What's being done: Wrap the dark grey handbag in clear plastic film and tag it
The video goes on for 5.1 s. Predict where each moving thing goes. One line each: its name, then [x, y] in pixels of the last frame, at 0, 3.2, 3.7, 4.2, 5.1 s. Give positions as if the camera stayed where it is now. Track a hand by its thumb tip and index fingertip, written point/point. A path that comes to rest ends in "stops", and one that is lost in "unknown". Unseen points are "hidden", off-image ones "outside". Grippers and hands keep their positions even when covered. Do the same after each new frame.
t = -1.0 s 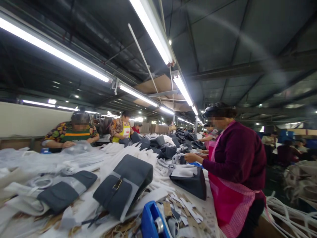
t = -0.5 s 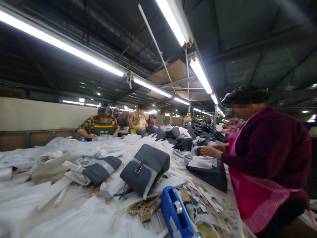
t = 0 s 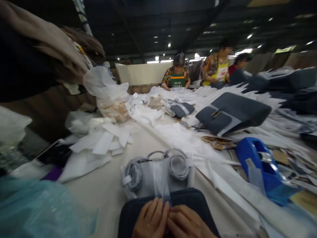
dark grey handbag with wrapped coiled straps: hidden [159, 158] [163, 197] [163, 202] [162, 195]

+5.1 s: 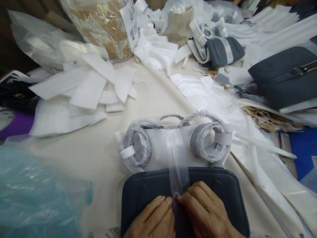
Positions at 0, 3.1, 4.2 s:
dark grey handbag with wrapped coiled straps: [179, 180] [178, 191] [179, 187]
clear plastic film strip: [177, 165] [179, 181] [175, 160]
left hand: [171, 222]/[175, 216] [180, 236]/[188, 220] [181, 230]/[183, 218]
right hand: [185, 198]/[182, 210] outside [181, 185]/[179, 179]

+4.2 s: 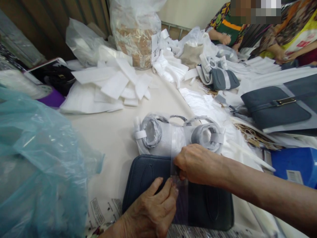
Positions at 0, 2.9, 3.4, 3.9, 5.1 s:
clear plastic film strip: [177, 151] hidden hidden [176, 162] [180, 172]
right hand: [180, 171]/[179, 166] outside outside outside [176, 167]/[173, 150]

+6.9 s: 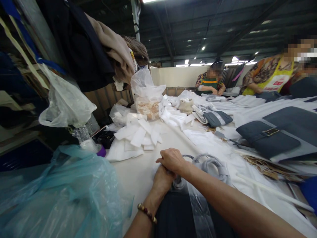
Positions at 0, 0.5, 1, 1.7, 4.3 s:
dark grey handbag with wrapped coiled straps: [196, 198] [192, 198] [198, 204] [194, 200] [191, 175]
left hand: [174, 171]/[173, 172] [171, 179]/[170, 181] [166, 177]/[168, 175] [161, 177]/[163, 178] [223, 185]/[216, 184]
right hand: [156, 159]/[163, 158] [159, 153]/[163, 154] [180, 190]/[172, 161] [175, 191]/[166, 172] [210, 145]/[215, 157]

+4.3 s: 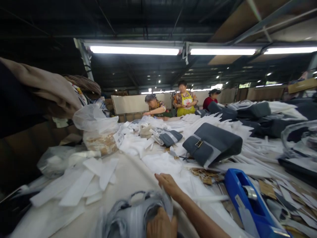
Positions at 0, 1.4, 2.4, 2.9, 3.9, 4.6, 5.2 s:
dark grey handbag with wrapped coiled straps: [136, 221] outside outside [137, 213] [160, 202] [151, 201] [143, 204]
brown paper hang tag with string: hidden hidden hidden hidden hidden [207, 178] [212, 167]
left hand: [170, 217]/[165, 218] [168, 225]/[164, 210] unknown
right hand: [154, 173]/[160, 185] [163, 183]/[162, 186] [155, 219]/[153, 193] [154, 222]/[153, 194] [149, 227]/[153, 194] [205, 181]/[207, 182] [220, 162]/[219, 165]

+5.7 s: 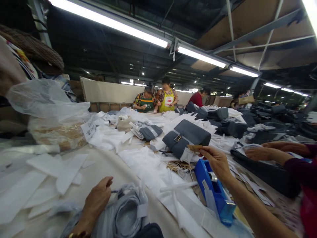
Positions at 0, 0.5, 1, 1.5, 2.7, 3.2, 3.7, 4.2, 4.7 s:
dark grey handbag with wrapped coiled straps: [121, 219] [121, 219] [121, 219] [121, 219] [121, 219] [121, 219] [121, 219] [121, 219] outside
brown paper hang tag with string: [193, 150] [190, 160] [187, 178] [186, 199] hidden hidden hidden outside hidden
left hand: [106, 189]/[113, 179] [160, 180]/[159, 170] [162, 195]/[161, 196] [140, 201]/[140, 201] [165, 203]/[155, 206] unknown
right hand: [200, 150]/[197, 150] [199, 163]/[196, 160] [203, 181]/[198, 180] [197, 199]/[196, 197] [177, 232]/[167, 211] unknown

